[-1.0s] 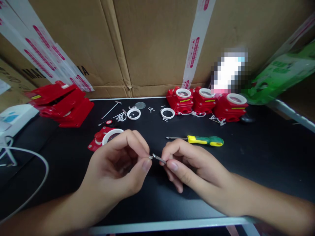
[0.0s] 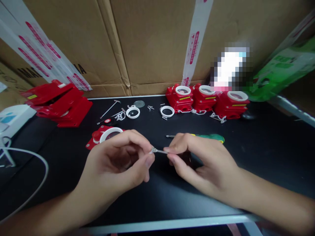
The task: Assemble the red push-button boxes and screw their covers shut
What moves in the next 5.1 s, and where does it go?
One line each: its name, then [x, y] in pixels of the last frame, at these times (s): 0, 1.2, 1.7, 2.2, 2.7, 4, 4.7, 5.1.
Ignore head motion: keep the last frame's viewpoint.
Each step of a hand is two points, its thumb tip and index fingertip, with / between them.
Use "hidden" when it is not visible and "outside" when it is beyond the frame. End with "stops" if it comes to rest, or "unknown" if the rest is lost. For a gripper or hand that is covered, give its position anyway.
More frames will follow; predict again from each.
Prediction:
small metal hammer: [161, 151] [160, 159] [164, 158] [171, 157] stops
white string: [153, 150] [147, 162] [157, 156] [164, 152] [170, 139] [166, 151] [164, 152] [167, 154]
left hand: [156, 154]/[154, 158] [142, 145]/[145, 162] [161, 169]/[161, 180] [151, 159]/[160, 169] [152, 154]/[156, 166] [155, 157]/[168, 165] [158, 156]/[156, 169] [155, 158]/[158, 168]
right hand: [169, 156]/[173, 163] [172, 161]/[172, 167] [152, 185]/[160, 183] [167, 137]/[158, 143] [184, 116]/[180, 126] [171, 153]/[173, 155] [176, 147]/[162, 145] [178, 149]/[173, 152]

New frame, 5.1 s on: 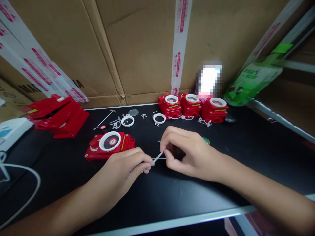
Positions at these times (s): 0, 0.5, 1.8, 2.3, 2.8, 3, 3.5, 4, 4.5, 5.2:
white string: [157, 157] [151, 151] [150, 163] [149, 163] [149, 161] [149, 166] [148, 161] [149, 161] [149, 159] [148, 158]
left hand: [148, 162]/[151, 171] [145, 154]/[150, 163] [149, 165]/[149, 173] [150, 166]/[150, 172] [149, 162]/[149, 170] [147, 167]/[146, 175] [149, 163]/[150, 170] [149, 161]/[151, 167] [149, 161]/[151, 167] [146, 158]/[148, 166]
right hand: [167, 152]/[162, 155] [158, 147]/[156, 150] [155, 164]/[152, 168] [157, 168]/[156, 167] [154, 164]/[154, 166] [154, 169]/[154, 169] [154, 165]/[154, 164] [155, 162]/[155, 162] [153, 158]/[152, 161] [153, 159]/[152, 162]

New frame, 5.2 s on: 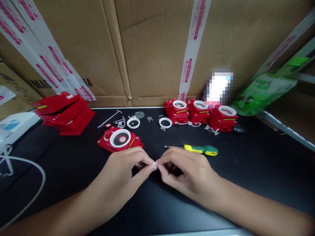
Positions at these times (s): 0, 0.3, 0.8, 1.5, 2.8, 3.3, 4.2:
white string: [155, 164] [153, 163] [157, 164] [154, 164] [155, 165] [152, 172] [152, 167]
left hand: [152, 163]/[155, 172] [149, 164]/[152, 170] [148, 159]/[155, 166] [149, 163]/[151, 169] [150, 164]/[151, 172] [142, 166]/[148, 173] [151, 170]/[149, 172]
right hand: [160, 166]/[158, 169] [157, 164]/[155, 169] [152, 164]/[159, 168] [149, 169]/[159, 171] [152, 168]/[158, 171] [151, 177]/[156, 177] [157, 169]/[155, 171]

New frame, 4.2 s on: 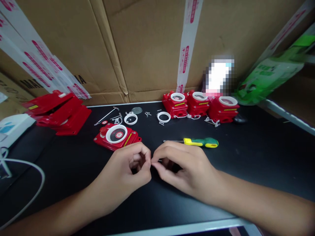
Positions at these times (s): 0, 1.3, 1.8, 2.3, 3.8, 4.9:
red push-button box with white ring: [117, 137] [117, 137] [117, 137] [117, 137] hidden [257, 103]
white string: [151, 163] [154, 158] [154, 155] [155, 168] [245, 178] [272, 109]
left hand: [150, 166]/[148, 168] [145, 160]/[144, 171] [142, 160]/[141, 171] [146, 171]/[148, 186] outside/[239, 207] [136, 145]/[140, 137]
right hand: [156, 164]/[154, 167] [158, 162]/[162, 162] [159, 159]/[163, 159] [163, 165]/[162, 168] [216, 223]/[220, 180] [247, 110]/[251, 105]

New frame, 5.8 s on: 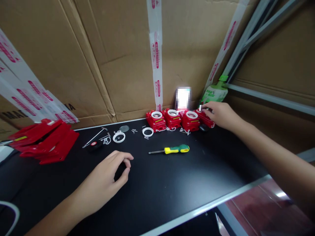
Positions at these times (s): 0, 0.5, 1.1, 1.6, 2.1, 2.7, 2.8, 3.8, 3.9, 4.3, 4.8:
red box cover with round opening: [35, 133] [35, 133] [35, 133] [36, 132] [44, 130] [96, 126] [114, 136] [139, 167] stops
red box base with black switch: [43, 146] [43, 146] [43, 146] [43, 146] [52, 139] [101, 137] [118, 147] [139, 182] stops
white plastic ring: [148, 132] [148, 132] [148, 132] [148, 132] [148, 132] [148, 132] [148, 132] [148, 132] [148, 132] [150, 131] [160, 118]
left hand: [126, 167]/[131, 163] [126, 166]/[132, 168] [93, 140]/[91, 139] [52, 127]/[19, 116] [59, 133]/[36, 125] [98, 141]/[88, 130] [110, 152]/[104, 142] [126, 190]/[135, 163] [128, 195]/[136, 163] [129, 187]/[136, 165] [128, 187]/[133, 167]
right hand: [202, 110]/[200, 110] [195, 112]/[194, 111] [169, 129]/[165, 127] [166, 140]/[161, 142] [168, 139]/[163, 141] [163, 153]/[160, 143] [164, 155]/[162, 146] [155, 136]/[153, 134] [154, 135]/[153, 135] [155, 134]/[155, 135] [163, 120]/[163, 121]

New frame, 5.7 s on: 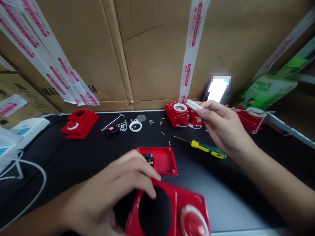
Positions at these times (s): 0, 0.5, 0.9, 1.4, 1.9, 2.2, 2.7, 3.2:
red box cover with round opening: [170, 211] [164, 181] [165, 200] [161, 188] [162, 184] stops
white plastic ring: [194, 106] [185, 116] [179, 153] [163, 183] [161, 181] [161, 181] stops
left hand: outside/[156, 200] [150, 195]/[156, 179] [147, 218]/[156, 184] [155, 219]/[156, 171] [150, 201]/[153, 178] [153, 196]/[155, 176] [152, 195]/[154, 179] [150, 194]/[155, 178]
right hand: [194, 111]/[199, 112] [183, 121]/[188, 123] [186, 173]/[188, 161] [169, 204]/[171, 188] [173, 197]/[170, 190] [169, 198]/[169, 185] [167, 198]/[165, 187] [167, 199]/[167, 187]

